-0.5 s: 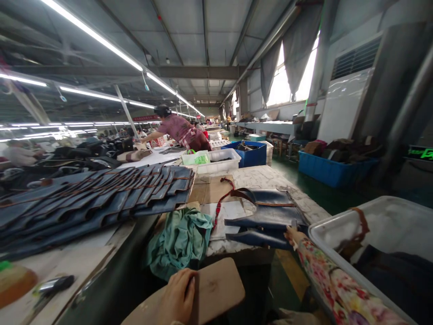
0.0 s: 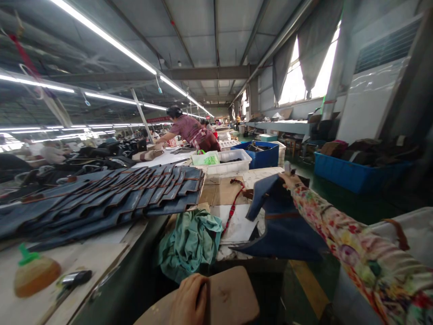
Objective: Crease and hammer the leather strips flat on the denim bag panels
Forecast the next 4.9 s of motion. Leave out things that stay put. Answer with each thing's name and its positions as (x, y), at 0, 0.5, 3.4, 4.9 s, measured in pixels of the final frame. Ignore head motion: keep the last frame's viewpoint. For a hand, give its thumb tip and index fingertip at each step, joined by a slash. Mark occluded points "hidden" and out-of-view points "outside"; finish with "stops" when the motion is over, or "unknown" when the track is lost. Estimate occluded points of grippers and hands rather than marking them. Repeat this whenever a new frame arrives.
blue denim bag panel with brown leather strips: hidden hidden outside (188, 305)
left hand: (204, 288)/(207, 284) (204, 287)/(208, 283) (294, 272)/(291, 295) unknown

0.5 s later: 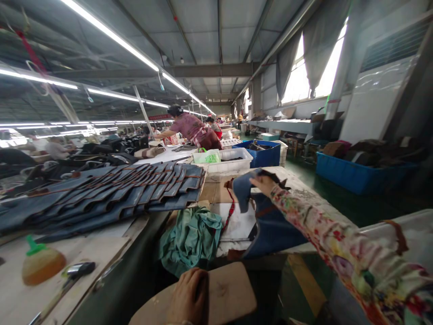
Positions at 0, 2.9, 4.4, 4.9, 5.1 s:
blue denim bag panel with brown leather strips: hidden outside (188, 296) (207, 300) (207, 302)
small metal-tipped creasing tool: hidden hidden (221, 233) (242, 245) (239, 261)
left hand: (204, 281)/(208, 277) (290, 266)/(287, 288) unknown

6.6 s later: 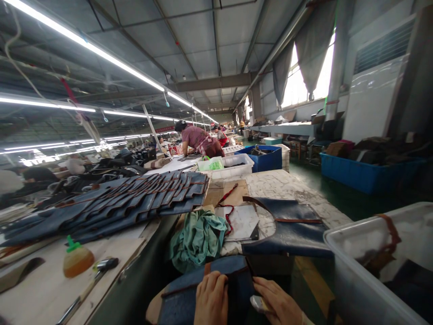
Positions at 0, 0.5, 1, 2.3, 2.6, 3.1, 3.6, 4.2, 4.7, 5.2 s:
blue denim bag panel with brown leather strips: (210, 293) (209, 292) (209, 293) (203, 296) (211, 299) (207, 298) (210, 302) (210, 311) (211, 312) (211, 307)
small metal-tipped creasing tool: (259, 303) (256, 262) (267, 253) (233, 271) (242, 272) (224, 281) (247, 276) (221, 286) (220, 282) (214, 286)
left hand: (221, 285)/(227, 280) (228, 284)/(239, 272) (250, 280)/(250, 269) (226, 287)/(231, 275) (223, 289)/(226, 277) (218, 291)/(222, 280) (218, 295)/(222, 281) (204, 308)/(205, 287) (203, 304)/(206, 289) (205, 297)/(210, 291)
right hand: (262, 308)/(250, 288) (251, 262)/(248, 255) (263, 255)/(257, 254) (243, 279)/(233, 276) (249, 279)/(240, 272) (231, 290)/(222, 283) (254, 285)/(245, 278) (227, 292)/(221, 287) (224, 284)/(217, 283) (218, 287)/(214, 290)

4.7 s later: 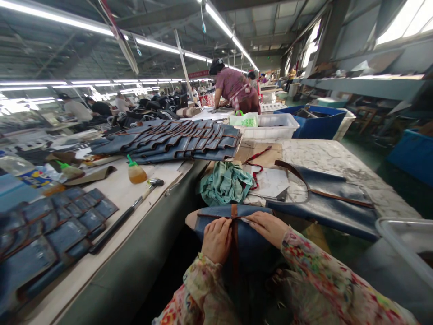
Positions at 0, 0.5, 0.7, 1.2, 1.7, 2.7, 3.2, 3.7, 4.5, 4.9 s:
blue denim bag panel with brown leather strips: (235, 237) (235, 233) (235, 233) (234, 229) (236, 235) (229, 238) (225, 237) (221, 239) (233, 237) (236, 238)
small metal-tipped creasing tool: (246, 220) (239, 221) (239, 222) (237, 218) (256, 222) hidden hidden hidden hidden hidden
left hand: (229, 229)/(232, 221) (231, 226)/(236, 223) (231, 230)/(236, 223) (232, 231)/(236, 223) (230, 230)/(236, 221) (209, 226)/(213, 218) (199, 227)/(202, 218) (192, 229)/(191, 218) (201, 228)/(203, 217) (227, 232)/(230, 219)
right hand: (250, 223)/(243, 220) (243, 223)/(238, 223) (244, 225)/(238, 223) (243, 222)/(236, 216) (263, 227)/(254, 220) (228, 223)/(220, 223) (213, 223)/(205, 221) (199, 222)/(192, 220) (225, 223)/(216, 223) (244, 226)/(233, 222)

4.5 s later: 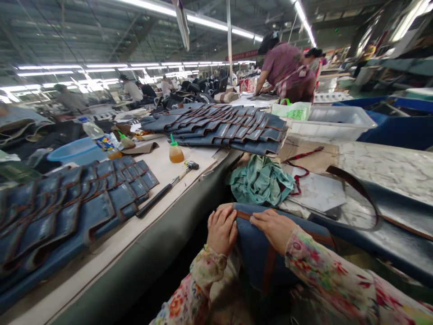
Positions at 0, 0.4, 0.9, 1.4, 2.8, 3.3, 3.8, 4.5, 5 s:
black-handled hammer: (169, 186) (169, 186) (169, 186) (173, 184) (227, 239) (240, 251) (241, 241) (251, 254) (229, 231)
small metal-tipped creasing tool: hidden hidden (298, 241) (299, 238) (309, 246) (311, 249) (313, 250) stops
left hand: (234, 223)/(237, 212) (264, 238)/(269, 224) (208, 210)/(209, 201) (170, 192)/(166, 193) (226, 257)/(225, 254) (232, 265)/(229, 264) (233, 260)/(231, 259) (241, 265)/(240, 263) (224, 248)/(224, 248)
right hand: (262, 227)/(250, 222) (286, 238)/(271, 228) (308, 255)/(294, 240) (310, 254)/(295, 239) (321, 262)/(304, 245) (324, 265)/(308, 248) (326, 268)/(309, 249) (327, 270)/(310, 250) (328, 271)/(311, 251)

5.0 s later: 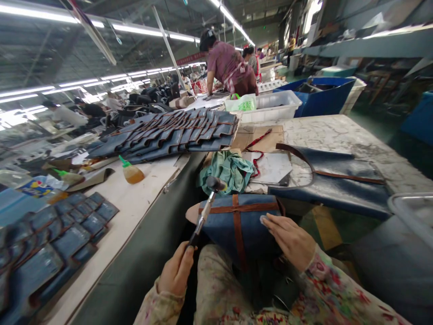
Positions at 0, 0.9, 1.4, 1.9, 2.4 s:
black-handled hammer: (197, 232) (133, 208) stops
small metal-tipped creasing tool: (265, 220) (256, 217) (237, 217) (237, 216) (248, 217)
left hand: (190, 250)/(195, 250) (124, 223)/(123, 217) (224, 218)/(230, 210) (229, 213)/(236, 209) (222, 214)/(227, 207)
right hand: (274, 232)/(262, 221) (267, 224)/(255, 212) (245, 220)/(236, 210) (236, 220)/(237, 212) (258, 221)/(248, 211)

